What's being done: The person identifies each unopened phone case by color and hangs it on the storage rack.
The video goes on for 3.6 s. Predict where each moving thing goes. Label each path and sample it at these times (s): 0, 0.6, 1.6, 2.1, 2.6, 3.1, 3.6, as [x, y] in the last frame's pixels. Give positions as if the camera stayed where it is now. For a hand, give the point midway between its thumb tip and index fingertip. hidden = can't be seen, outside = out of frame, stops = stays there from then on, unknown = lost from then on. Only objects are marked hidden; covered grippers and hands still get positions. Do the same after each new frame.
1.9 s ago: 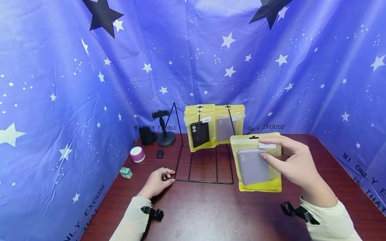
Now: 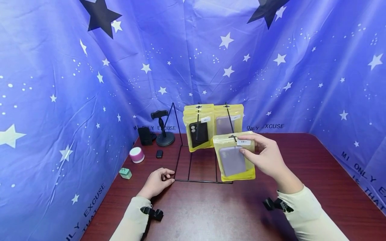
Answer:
purple phone case in yellow packaging: [235, 157] [232, 148] [229, 136] [229, 132] [227, 133] [228, 132] hidden
right hand: [243, 146] [241, 136] [238, 124] stops

